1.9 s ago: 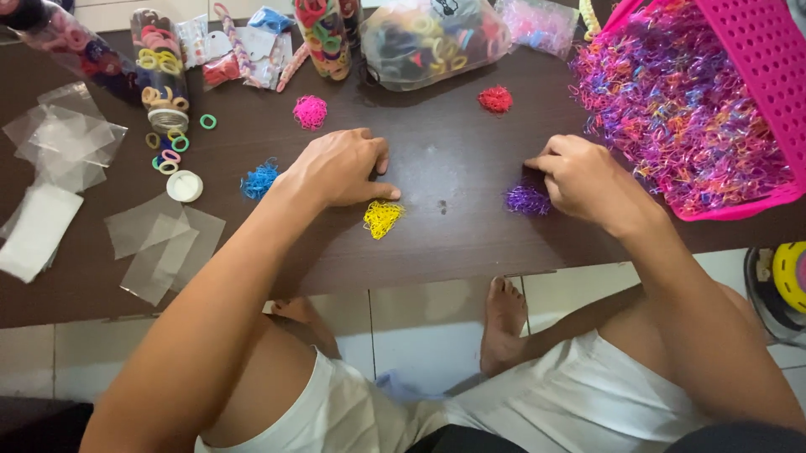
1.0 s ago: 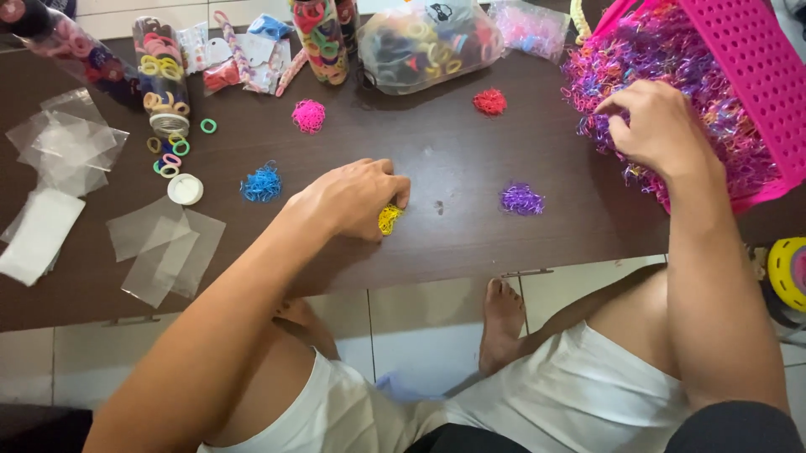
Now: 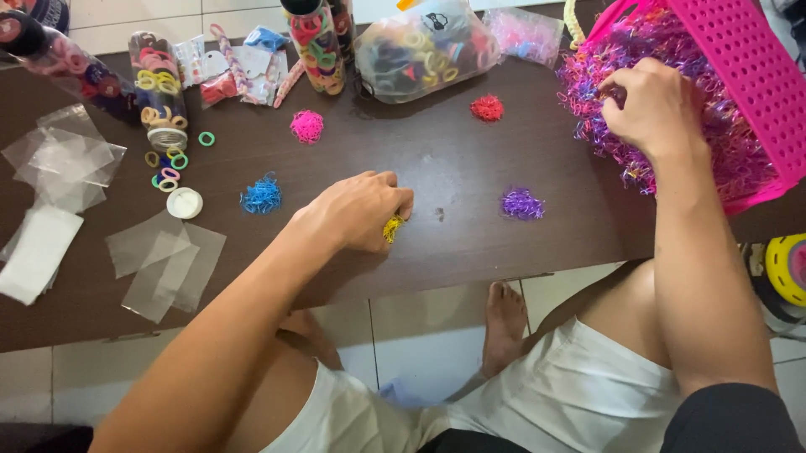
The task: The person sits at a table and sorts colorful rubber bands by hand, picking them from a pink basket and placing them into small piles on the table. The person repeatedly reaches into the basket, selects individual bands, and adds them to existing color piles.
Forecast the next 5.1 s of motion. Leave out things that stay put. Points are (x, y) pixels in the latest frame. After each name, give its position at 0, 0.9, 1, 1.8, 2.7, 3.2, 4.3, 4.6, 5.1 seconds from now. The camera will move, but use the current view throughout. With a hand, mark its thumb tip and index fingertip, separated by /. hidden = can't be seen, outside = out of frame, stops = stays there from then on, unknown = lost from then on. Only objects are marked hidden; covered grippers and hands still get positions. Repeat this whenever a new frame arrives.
small yellow rubber band: hidden hidden hidden hidden (466, 176) (450, 199) (390, 218) (396, 220) hidden
left hand: (377, 242)/(399, 215) (378, 247)/(400, 216) (378, 246)/(399, 215) (382, 249)/(401, 214) (447, 212)/(439, 183) (444, 203)/(431, 204) (369, 215)/(376, 201) (373, 216)/(380, 204) (446, 213)/(440, 198)
right hand: (616, 97)/(607, 88) (623, 88)/(621, 83) (612, 92)/(614, 89) (607, 88)/(613, 89) (477, 175)/(477, 171) (459, 198)/(462, 195) (587, 130)/(578, 121) (593, 115)/(587, 108) (462, 198)/(455, 193)

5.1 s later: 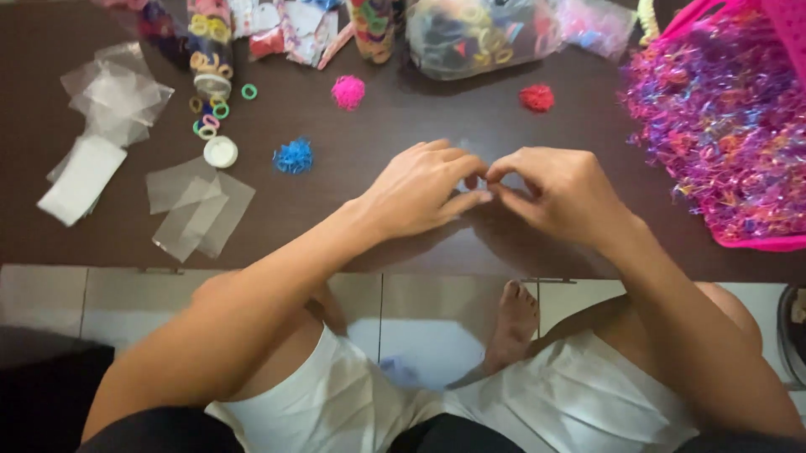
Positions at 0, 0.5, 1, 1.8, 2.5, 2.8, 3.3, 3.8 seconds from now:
small blue rubber band: (486, 185) (472, 201) (291, 147) hidden hidden hidden hidden hidden
left hand: (482, 199)/(477, 183) (463, 207)/(456, 203) (276, 149)/(273, 137) (303, 139)/(294, 128) (381, 175)/(375, 167) (386, 180)/(382, 174) (387, 181)/(382, 175) (462, 180)/(465, 151)
right hand: (501, 186)/(494, 179) (484, 204)/(478, 191) (577, 128)/(578, 112) (648, 141)/(645, 123) (613, 89)/(621, 85) (617, 86)/(615, 85) (609, 91)/(618, 90) (538, 136)/(533, 128)

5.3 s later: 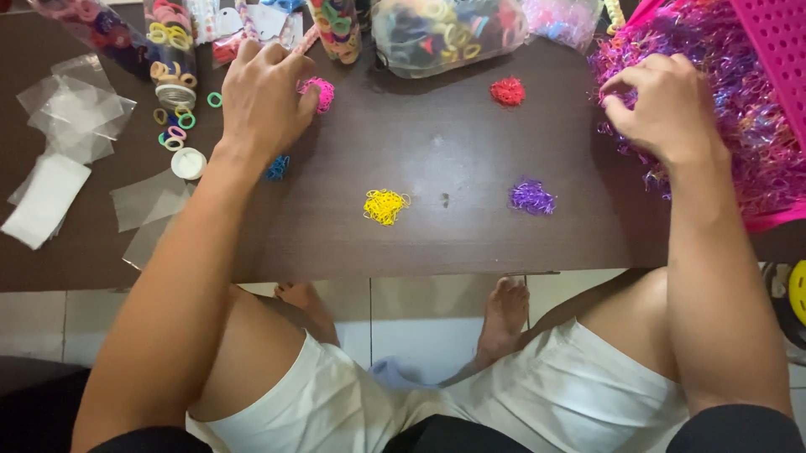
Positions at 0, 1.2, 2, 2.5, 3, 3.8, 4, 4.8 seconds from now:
small purple rubber band: hidden hidden hidden (556, 147) (526, 186) hidden hidden hidden
left hand: (311, 87)/(308, 68) (403, 176)/(390, 165) (410, 196)/(387, 185) (410, 198)/(389, 187) (407, 201)/(387, 188) (408, 199)/(386, 189) (407, 198)/(388, 189) (405, 217)/(400, 202)
right hand: (615, 95)/(616, 87) (546, 86)/(544, 75) (600, 106)/(601, 98) (573, 146)/(563, 134) (552, 188)/(533, 189) (518, 203)/(517, 198) (513, 206)/(511, 201) (598, 129)/(589, 123)

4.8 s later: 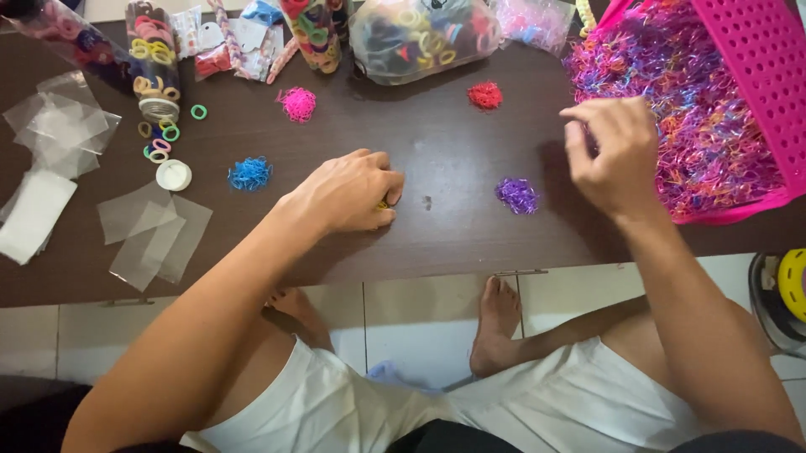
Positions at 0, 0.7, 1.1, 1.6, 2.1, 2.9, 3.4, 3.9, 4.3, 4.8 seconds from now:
left hand: (386, 217)/(381, 202) (377, 204)/(378, 204) (379, 210)/(387, 193) (380, 210)/(387, 192) (378, 214)/(387, 196) (378, 213)/(385, 195) (378, 213)/(385, 198) (375, 215)/(384, 197) (382, 174)/(375, 172) (384, 185)/(374, 183)
right hand: (572, 123)/(563, 118) (583, 124)/(583, 120) (589, 125)/(584, 116) (609, 98)/(598, 89) (614, 89)/(599, 87) (594, 109)/(602, 108) (586, 105)/(583, 106) (580, 115)/(581, 110) (553, 125)/(559, 121) (614, 104)/(607, 102)

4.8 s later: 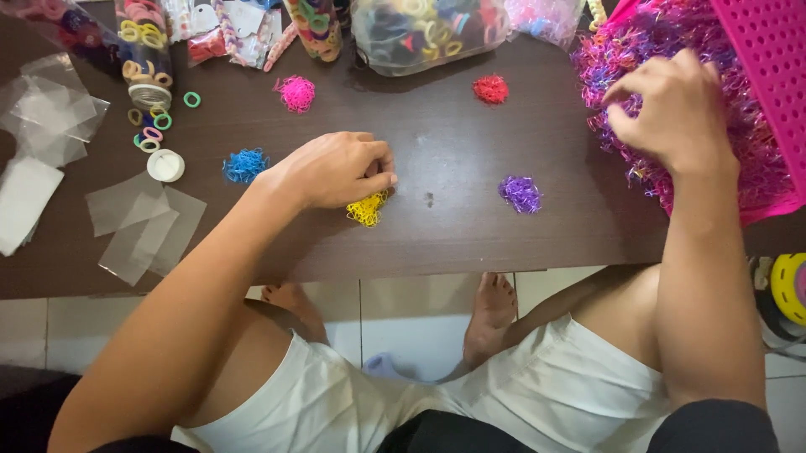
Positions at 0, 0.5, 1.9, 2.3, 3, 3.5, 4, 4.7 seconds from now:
small yellow rubber band: hidden hidden hidden hidden (546, 100) (460, 144) (441, 107) (415, 115)
left hand: (389, 181)/(378, 178) (386, 182)/(377, 178) (387, 181)/(377, 177) (386, 182)/(378, 179) (438, 180)/(430, 161) (455, 155)/(457, 163) (443, 121)/(452, 123) (408, 114)/(426, 125)
right hand: (623, 100)/(616, 98) (608, 139)/(607, 132) (619, 74)/(623, 65) (608, 73)/(616, 64) (560, 97)/(563, 95) (466, 134)/(465, 133) (450, 103)/(446, 100) (428, 119)/(421, 111)

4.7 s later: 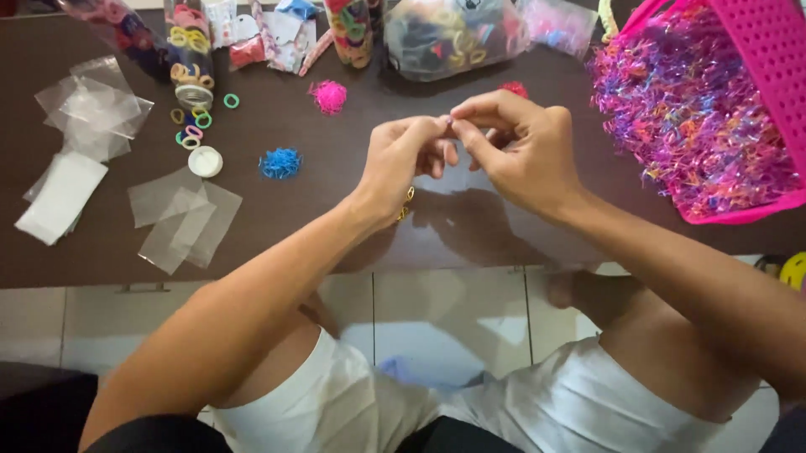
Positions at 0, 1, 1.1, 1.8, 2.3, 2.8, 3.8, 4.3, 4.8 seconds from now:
small yellow rubber band: (448, 121) (454, 166) (422, 205) stops
small blue rubber band: hidden hidden hidden hidden hidden hidden (488, 190) (369, 168) (282, 152)
left hand: (442, 120)/(459, 131) (447, 165)/(456, 168) (415, 188)/(409, 188) (386, 207)/(375, 203) (389, 206)/(373, 200) (395, 189)/(375, 182) (486, 197)/(476, 187) (358, 166)/(360, 157) (273, 159)/(256, 143)
right hand: (463, 126)/(458, 118) (486, 126)/(484, 111) (525, 113)/(514, 104) (635, 108)/(631, 93) (625, 110)/(627, 94) (634, 101)/(633, 93) (505, 196)/(509, 186) (511, 184)/(510, 166) (651, 84)/(631, 74)

